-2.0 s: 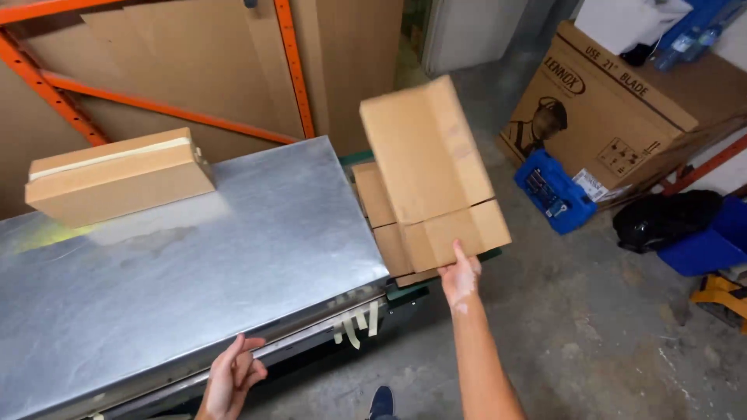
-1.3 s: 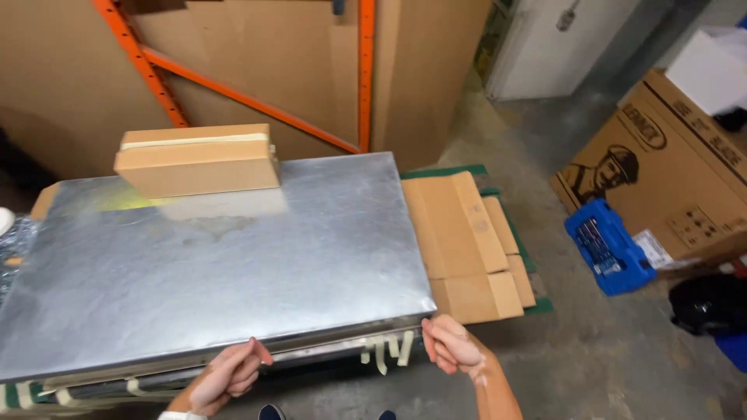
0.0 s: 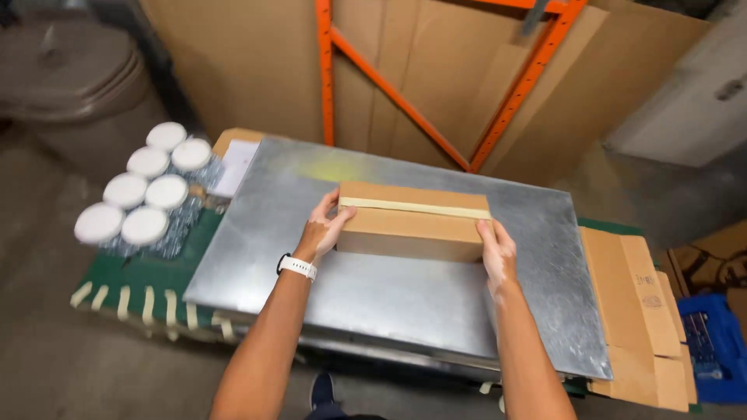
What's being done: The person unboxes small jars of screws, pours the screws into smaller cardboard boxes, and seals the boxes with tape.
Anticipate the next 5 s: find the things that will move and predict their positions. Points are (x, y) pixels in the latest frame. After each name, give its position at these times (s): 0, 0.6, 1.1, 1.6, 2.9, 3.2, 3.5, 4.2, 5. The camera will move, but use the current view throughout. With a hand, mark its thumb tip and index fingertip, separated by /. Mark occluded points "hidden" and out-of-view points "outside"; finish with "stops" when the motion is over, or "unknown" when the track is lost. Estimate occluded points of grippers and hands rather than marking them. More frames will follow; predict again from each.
long brown cardboard box: (413, 220) (431, 258) (434, 261) (437, 262) (395, 264) (342, 266) (348, 259) (338, 253) (339, 253)
strip of masking tape: (414, 208) (429, 247) (409, 255) (409, 256) (386, 247) (340, 235) (322, 216) (217, 330) (327, 393)
left hand: (355, 208)/(340, 189) (341, 276)/(343, 261) (345, 271)/(345, 280) (336, 269)/(338, 273) (289, 228)/(294, 227) (244, 192)/(244, 187) (249, 193)/(231, 179) (138, 331)/(127, 318) (332, 359)/(330, 353)
right hand: (477, 217)/(479, 212) (498, 248)/(497, 244) (508, 253)/(504, 247) (511, 251)/(508, 250) (464, 282)/(473, 274) (368, 337)/(434, 276) (377, 326)/(428, 270) (366, 314)/(414, 256) (368, 316)/(415, 256)

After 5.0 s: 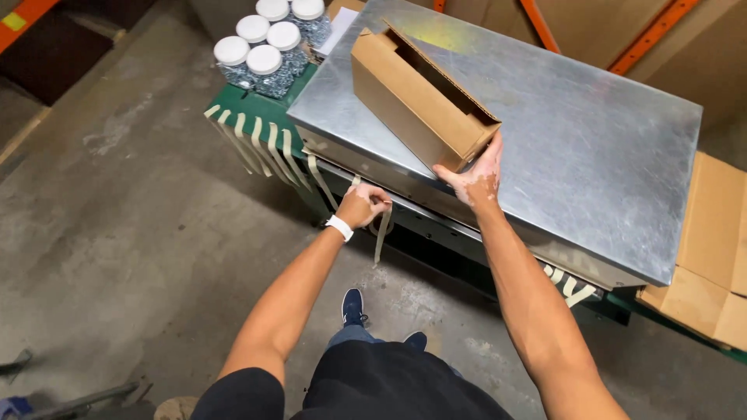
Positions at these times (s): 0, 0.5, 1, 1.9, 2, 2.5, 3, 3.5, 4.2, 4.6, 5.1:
long brown cardboard box: (423, 99) (425, 99) (425, 98) (438, 111) (435, 111) (432, 110) (430, 95) (441, 105) (429, 101) (431, 97) (439, 103)
strip of masking tape: (382, 233) (391, 214) (395, 216) (391, 211) stops
white-lidded jar of screws: hidden hidden hidden hidden hidden (414, 94) (414, 94) (414, 94) (419, 96) (437, 89) outside
left hand: (392, 211)/(391, 207) (398, 206)/(395, 205) (401, 201)/(377, 204) (353, 56)/(353, 45) (370, 61)/(372, 35) (408, 54)/(392, 51) (354, 63)/(357, 28) (391, 53)/(381, 68) (435, 102)/(402, 86) (457, 104)/(421, 70) outside
right hand: (434, 170)/(494, 126) (436, 172)/(502, 128) (436, 171)/(502, 126) (523, 134)/(517, 140) (525, 141)/(519, 144) (430, 155)/(452, 131) (439, 154)/(506, 115) (435, 150)/(477, 65) (431, 140)/(470, 75) (431, 138)/(472, 74) (443, 143)/(480, 73)

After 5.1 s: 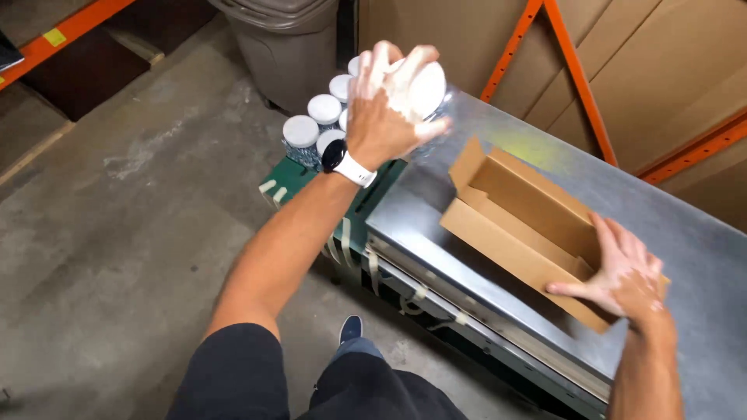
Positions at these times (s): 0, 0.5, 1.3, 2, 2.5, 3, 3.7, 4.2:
long brown cardboard box: (539, 237) (545, 235) (544, 232) (551, 221) (590, 261) (577, 252) (552, 261) (554, 234)
strip of masking tape: hidden hidden hidden hidden (589, 278) (582, 242) (548, 247) (570, 229)
white-lidded jar of screws: (423, 103) (369, 168) stops
left hand: (449, 119)/(430, 64) (389, 181)/(380, 148) (391, 180)/(370, 146) (459, 219)/(458, 176) (504, 190)/(501, 215) (486, 226)/(479, 226) (447, 182)/(450, 182) (470, 151)/(472, 151)
right hand: (545, 287)/(590, 213) (550, 293)/(601, 222) (550, 288)/(602, 219) (568, 332)/(607, 302) (685, 294)/(684, 297) (678, 268)/(667, 287) (582, 349)/(657, 293) (561, 313)/(642, 282)

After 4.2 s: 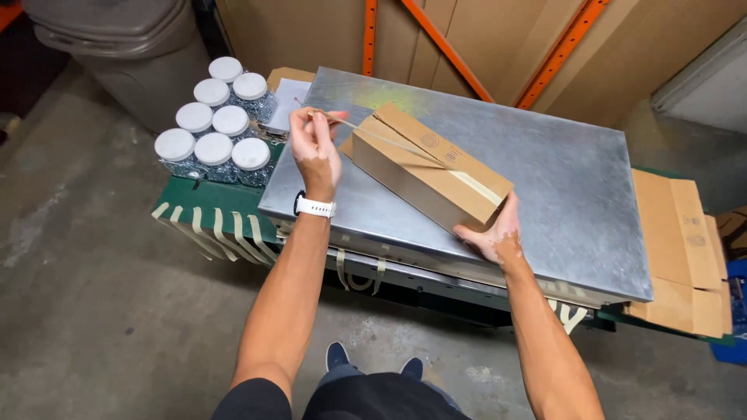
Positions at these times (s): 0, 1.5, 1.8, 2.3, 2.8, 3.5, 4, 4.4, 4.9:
long brown cardboard box: (428, 168) (435, 156) (439, 157) (443, 152) (460, 190) (456, 167) (418, 188) (450, 232) (717, 229)
strip of masking tape: (414, 153) (439, 316) (416, 277) (415, 275) (414, 281) (414, 281) (414, 281) hidden hidden
left hand: (317, 114)/(320, 114) (426, 280)/(422, 279) (416, 269)/(414, 268) (418, 272)/(402, 264) (378, 135)/(371, 131) (377, 160)/(367, 135) (351, 177)/(344, 179) (371, 183)/(375, 182) (444, 222)/(455, 234)
right hand: (453, 231)/(504, 183) (452, 225)/(506, 180) (459, 225)/(515, 181) (461, 227)/(516, 180) (568, 208)/(553, 192) (539, 218)/(548, 171) (465, 256)/(470, 243) (513, 282)/(512, 274) (713, 307)/(708, 301)

